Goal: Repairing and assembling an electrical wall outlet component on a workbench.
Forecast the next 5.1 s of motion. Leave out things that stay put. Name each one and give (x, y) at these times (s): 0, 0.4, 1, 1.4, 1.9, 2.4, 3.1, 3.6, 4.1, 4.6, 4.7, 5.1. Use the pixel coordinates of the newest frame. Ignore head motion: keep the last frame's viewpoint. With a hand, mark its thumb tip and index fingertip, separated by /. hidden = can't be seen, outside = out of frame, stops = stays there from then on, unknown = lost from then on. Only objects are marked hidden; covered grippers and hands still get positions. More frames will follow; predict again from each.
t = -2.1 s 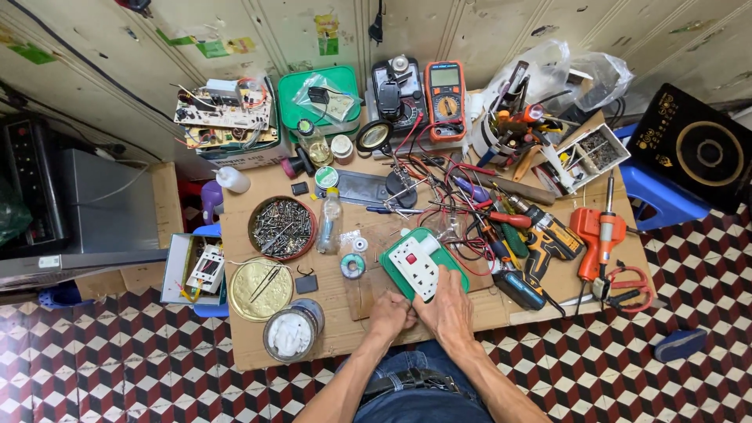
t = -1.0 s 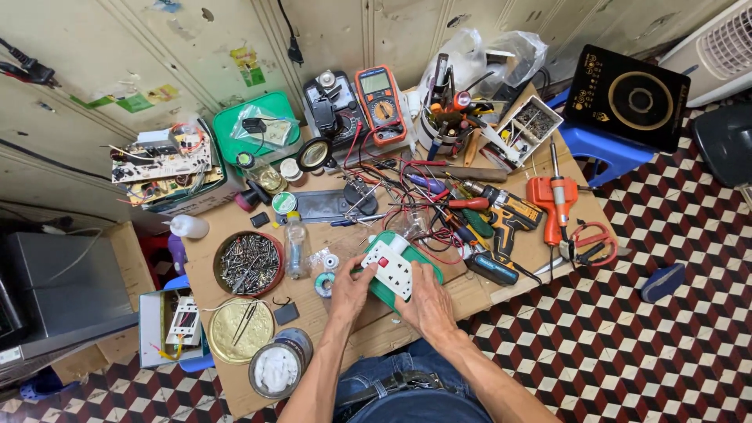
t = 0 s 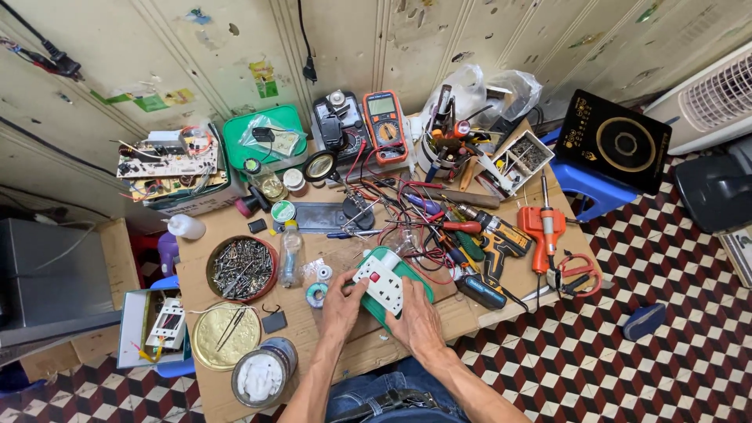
green box with white outlet base: (392, 287) (389, 289) (390, 287) (391, 288) (392, 288) (392, 287) (384, 282) (384, 282) (384, 282) (376, 291) stops
small metal screw: hidden hidden hidden hidden hidden hidden hidden hidden (382, 305) (347, 298) (344, 296) (349, 302)
left hand: (366, 281)/(360, 273) (355, 274)/(356, 270) (357, 276)/(359, 273) (358, 276)/(360, 273) (358, 277)/(361, 274) (358, 277)/(360, 274) (358, 259)/(351, 253) (339, 254)/(335, 254) (381, 312)/(384, 308) (339, 305)/(343, 296) (334, 305)/(337, 296) (342, 309)/(346, 301)
right hand: (388, 312)/(406, 275) (389, 317)/(414, 275) (392, 313)/(410, 277) (392, 313)/(412, 278) (394, 313)/(412, 279) (393, 314)/(412, 279) (429, 314)/(457, 280) (433, 297)/(436, 288) (389, 311)/(384, 304) (381, 313)/(400, 274) stops

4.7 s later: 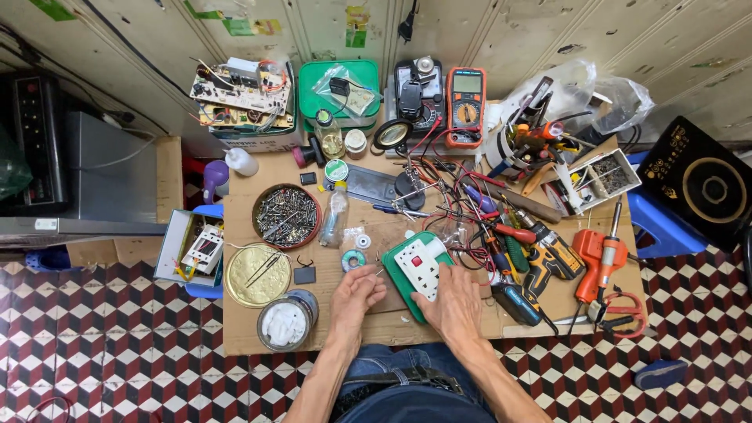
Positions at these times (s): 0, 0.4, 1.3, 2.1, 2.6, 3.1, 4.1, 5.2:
white outlet faceplate with red switch: (419, 268) (419, 268) (471, 278) (478, 284) (443, 271) (418, 269) stops
small metal screw: (382, 271) (385, 278) (390, 277) (390, 280) (388, 278) (379, 279) (386, 278) (399, 277)
left hand: (371, 278)/(375, 269) (378, 283)/(382, 276) (380, 282)/(384, 275) (381, 285)/(386, 278) (379, 285)/(383, 277) (372, 289)/(371, 279) (379, 285)/(380, 277) (390, 283)/(391, 270)
right hand: (415, 299)/(441, 266) (418, 296)/(438, 266) (502, 282)/(463, 270) (513, 288)/(457, 282) (439, 295)/(460, 264) (416, 295)/(438, 262) (415, 294)/(437, 260) (418, 296)/(443, 259)

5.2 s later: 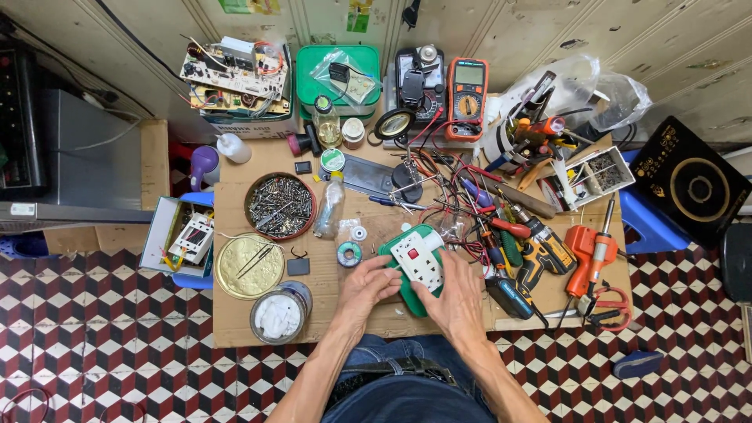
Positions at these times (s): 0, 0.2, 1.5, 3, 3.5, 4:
white outlet faceplate with red switch: (418, 261) (417, 259) (465, 251) (420, 258) (419, 248) (413, 259)
small metal screw: (397, 267) (380, 263) (380, 264) (391, 265) (410, 269) (413, 243)
left hand: (388, 272)/(388, 259) (373, 270)/(372, 259) (373, 270)/(375, 262) (383, 270)/(385, 260) (402, 270)/(405, 256) (412, 264)/(397, 242)
right hand: (417, 286)/(443, 249) (415, 289)/(440, 249) (453, 276)/(485, 247) (420, 285)/(442, 246) (418, 272)/(416, 267) (417, 247)/(420, 243)

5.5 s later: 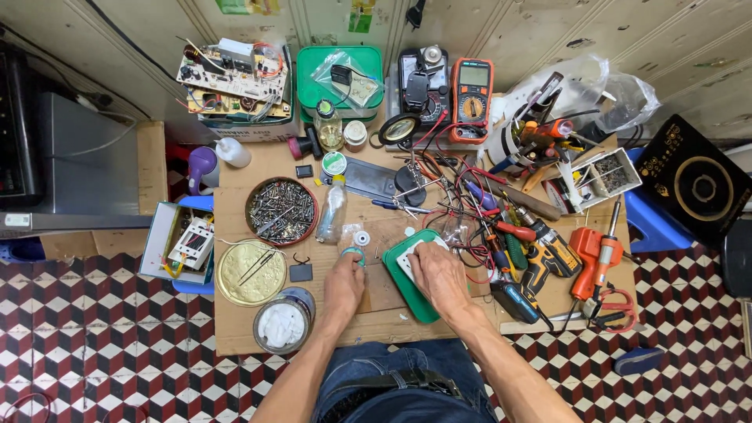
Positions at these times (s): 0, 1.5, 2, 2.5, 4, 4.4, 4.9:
white outlet faceplate with red switch: (414, 258) (437, 271) (446, 286) (439, 288) stops
small metal screw: hidden (451, 326) (457, 288) hidden hidden hidden hidden
left hand: (358, 267)/(355, 256) (443, 323)/(448, 324) (434, 297)/(465, 265) (427, 296)/(454, 274) (424, 297)/(458, 270) stops
right hand: (411, 257)/(421, 258) (462, 339)/(464, 322) (460, 296)/(463, 289) (455, 298)/(459, 294) stops

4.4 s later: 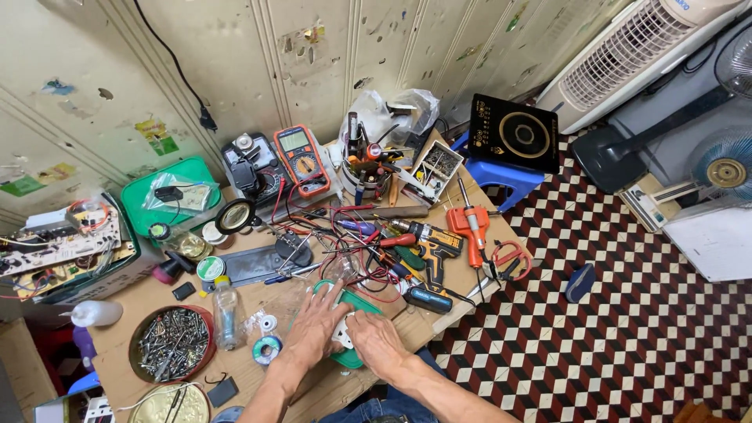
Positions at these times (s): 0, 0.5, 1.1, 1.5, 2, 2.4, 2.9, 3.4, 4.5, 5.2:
orange and black cordless drill: (435, 249) (435, 249) (437, 245) (435, 242) (475, 245) (515, 274) (463, 317) (448, 319) (409, 321) (401, 327)
left hand: (335, 349)/(352, 307) (334, 348)/(352, 306) (364, 358)/(310, 301) (364, 342)/(311, 311) (366, 339)/(313, 309) (368, 342)/(313, 315) stops
right hand: (355, 337)/(355, 328) (353, 338)/(353, 327) (445, 259)/(452, 260) (429, 264)/(439, 266) (462, 267)/(468, 263) (499, 291)/(497, 270) (458, 354)/(449, 325) (443, 357)/(437, 329) (413, 358)/(405, 325) (406, 361)/(404, 334)

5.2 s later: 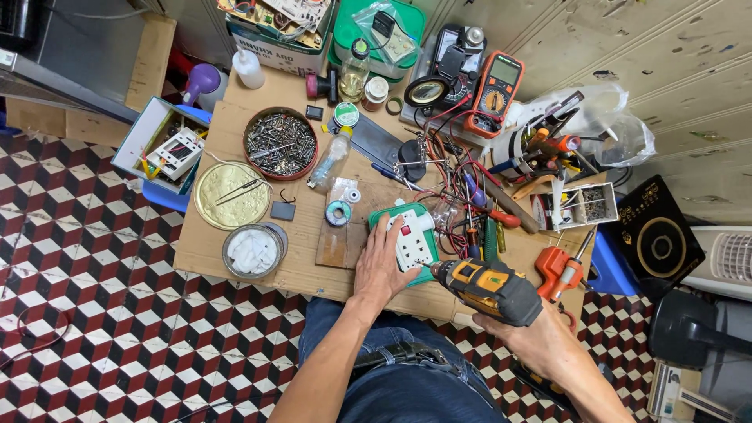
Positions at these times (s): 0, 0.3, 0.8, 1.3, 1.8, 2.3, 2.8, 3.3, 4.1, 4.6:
orange and black cordless drill: (493, 290) (492, 289) (486, 289) (488, 292) (486, 287) (482, 284) (481, 284) (481, 284) (476, 293) (524, 259)
right hand: (473, 317)/(481, 296) (474, 315)/(482, 300) (472, 311)/(482, 297) (473, 320)/(486, 306) (470, 317)/(480, 298) (469, 315)/(477, 290) (468, 314)/(478, 293) (469, 316)/(481, 299) (477, 322)/(489, 307) (497, 296)/(502, 270)

